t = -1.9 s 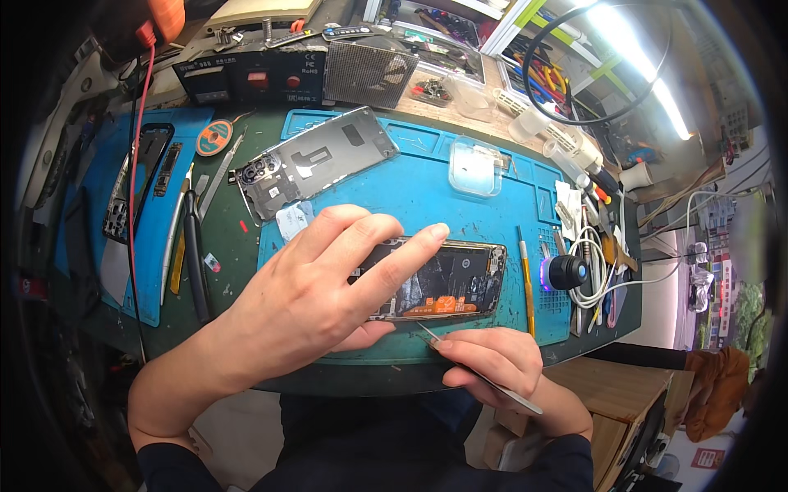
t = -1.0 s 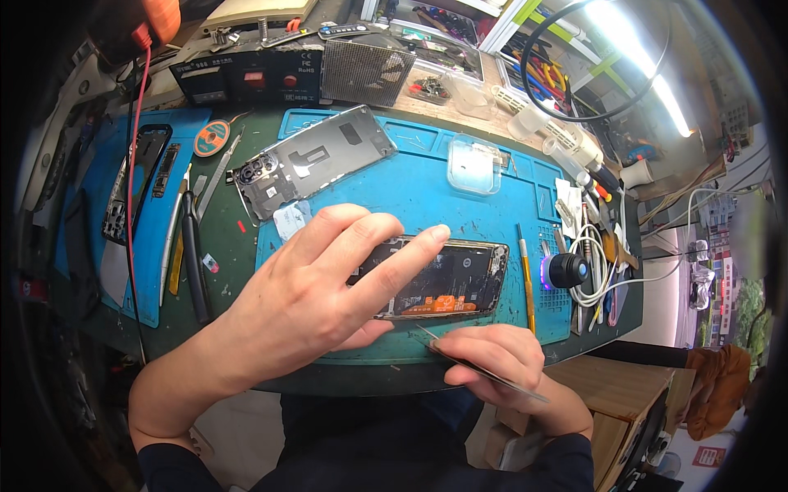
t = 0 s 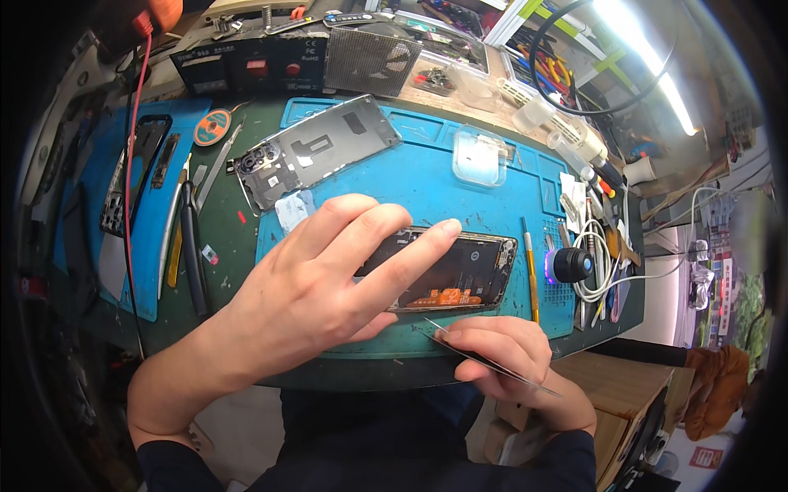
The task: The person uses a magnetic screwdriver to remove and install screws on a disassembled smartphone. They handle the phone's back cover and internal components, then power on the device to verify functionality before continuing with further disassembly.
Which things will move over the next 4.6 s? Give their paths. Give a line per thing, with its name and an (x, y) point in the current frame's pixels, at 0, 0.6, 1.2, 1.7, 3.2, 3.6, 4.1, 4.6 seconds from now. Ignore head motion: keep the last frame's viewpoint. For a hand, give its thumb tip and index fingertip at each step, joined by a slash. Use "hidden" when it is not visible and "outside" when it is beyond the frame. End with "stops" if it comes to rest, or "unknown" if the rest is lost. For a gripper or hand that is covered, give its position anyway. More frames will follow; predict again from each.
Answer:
opened smartphone with orange battery tab: (437, 271) (436, 270) (433, 268) (420, 260) (421, 251) stops
silver metal tweezers: (492, 364) (490, 360) (491, 366) (502, 370) (457, 382) (443, 376) (425, 345) (437, 338)
left hand: (363, 317)/(444, 228) (364, 318)/(443, 227) (364, 317)/(443, 224) (365, 305)/(424, 205) (399, 343)/(405, 337) (394, 340)/(399, 328) (368, 372)/(396, 328) (364, 366)/(392, 326)
right hand: (438, 373)/(449, 332) (439, 368)/(446, 331) (438, 367)/(445, 333) (444, 365)/(447, 335) (425, 337)/(432, 332) (425, 337)/(432, 332) (437, 334)/(445, 328) (445, 332)/(449, 315)

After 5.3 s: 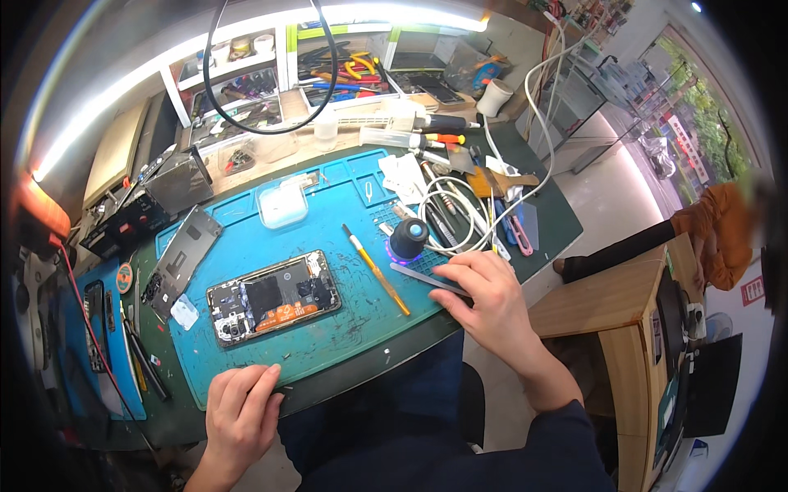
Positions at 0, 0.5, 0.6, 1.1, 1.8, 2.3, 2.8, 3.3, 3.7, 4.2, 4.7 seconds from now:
fine tweezers with yellow handle: hidden (493, 254) (493, 256) (533, 268) (369, 374) (369, 369) (384, 371) (413, 354) (447, 344) (520, 342) (537, 333)
left hand: (275, 398)/(275, 369) (273, 397)/(275, 369) (273, 397)/(275, 368) (269, 397)/(272, 370) (289, 393)/(282, 366) (265, 402)/(263, 390) (270, 374)/(265, 369) (263, 387)/(254, 378) (293, 258)/(314, 248) (406, 30)/(399, 24) (421, 7)/outside
right hand: (443, 292)/(443, 277) (500, 234)/(504, 227) (494, 231)/(498, 219) (532, 278)/(534, 261) (388, 387)/(357, 384) (385, 380)/(353, 376) (385, 376)/(357, 370) (381, 366)/(383, 344) (420, 346)/(423, 334) (512, 338)/(512, 329) (532, 321)/(531, 318)

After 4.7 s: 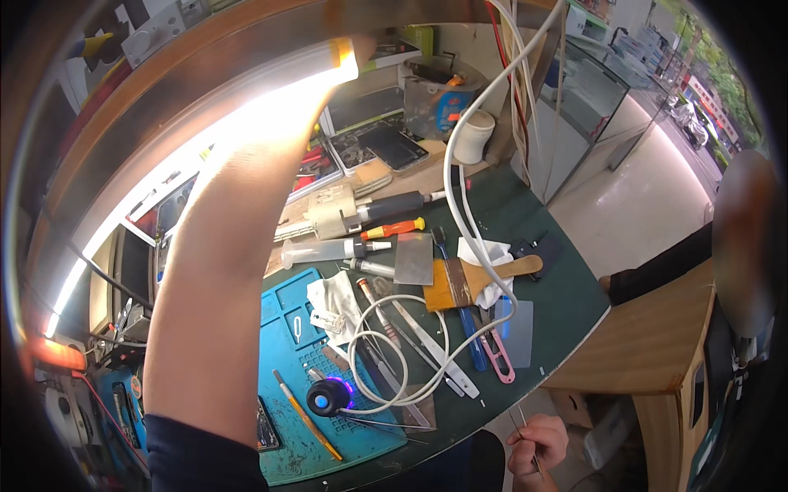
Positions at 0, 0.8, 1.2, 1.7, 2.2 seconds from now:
fine tweezers with yellow handle: (529, 443) (535, 466) outside outside (337, 479)
small black glue tube: hidden hidden hidden outside (241, 485)
left hand: (351, 37)/(344, 28) (327, 269)/(339, 236) outside outside outside/(247, 478)
right hand: (519, 438)/(520, 432) (490, 472)/(503, 441) outside outside (308, 465)/(300, 464)

